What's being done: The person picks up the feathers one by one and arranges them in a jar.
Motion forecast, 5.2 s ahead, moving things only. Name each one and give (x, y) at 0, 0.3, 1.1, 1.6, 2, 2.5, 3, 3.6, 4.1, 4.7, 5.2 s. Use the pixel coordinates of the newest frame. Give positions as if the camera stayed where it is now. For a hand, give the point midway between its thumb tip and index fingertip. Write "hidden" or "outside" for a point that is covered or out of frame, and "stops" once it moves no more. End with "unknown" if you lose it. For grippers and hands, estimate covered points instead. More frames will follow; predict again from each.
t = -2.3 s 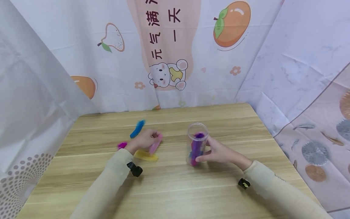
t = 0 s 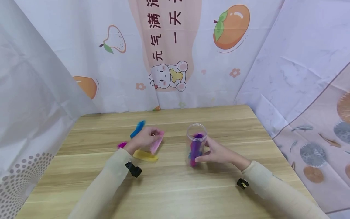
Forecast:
light pink feather: (157, 143) (159, 141) (167, 138) (168, 137) (174, 133) (179, 132) (184, 129) (192, 124) (196, 124) (197, 128) (196, 132)
left hand: (160, 136) (163, 134) (167, 131) (168, 129) (173, 126) (178, 123) (186, 119) (193, 114) (199, 115) (200, 121) (199, 122)

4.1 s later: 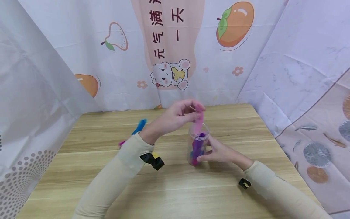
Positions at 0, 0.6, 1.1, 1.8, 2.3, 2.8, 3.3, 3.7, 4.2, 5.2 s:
light pink feather: (199, 123) (199, 127) (198, 131) (198, 134) (196, 154) stops
left hand: (202, 114) (202, 120) (201, 122) (202, 126) (202, 127) (202, 126) (183, 123) (165, 118) (152, 120) (137, 129)

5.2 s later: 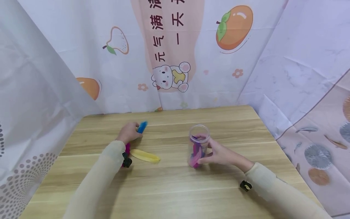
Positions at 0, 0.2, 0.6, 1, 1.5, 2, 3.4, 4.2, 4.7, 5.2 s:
blue feather: (141, 129) (140, 129) (141, 129) (142, 129) (144, 128) (144, 128) (147, 125) (146, 123) (147, 121) (150, 127)

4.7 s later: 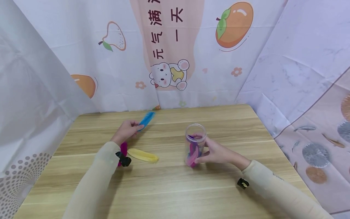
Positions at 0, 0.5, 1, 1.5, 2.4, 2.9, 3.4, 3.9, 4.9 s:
blue feather: (146, 120) (149, 126) (150, 125) (151, 122) (151, 120) (153, 119) (156, 120) (160, 119) (172, 117)
left hand: (140, 127) (141, 127) (144, 123) (146, 120) (149, 114) (151, 113) (154, 111) (158, 109) (172, 110)

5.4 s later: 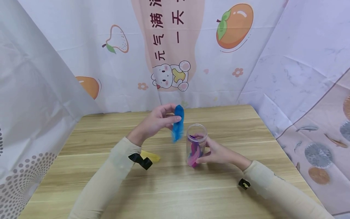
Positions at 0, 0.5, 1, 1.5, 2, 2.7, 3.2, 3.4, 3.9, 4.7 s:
blue feather: (178, 123) (180, 128) (183, 130) (191, 126) (198, 118) (198, 123) (199, 126) (200, 127) stops
left hand: (180, 116) (183, 122) (187, 123) (195, 117) (200, 109) (202, 116) (202, 120) stops

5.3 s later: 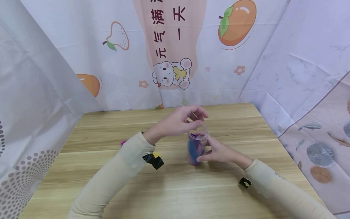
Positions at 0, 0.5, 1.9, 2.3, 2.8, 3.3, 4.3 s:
yellow feather: (156, 155) (156, 155) (156, 155) (156, 155) (156, 155) (145, 152) (148, 151)
left hand: (205, 121) (204, 121) (159, 125) (144, 139) (141, 153) (142, 153) (140, 156)

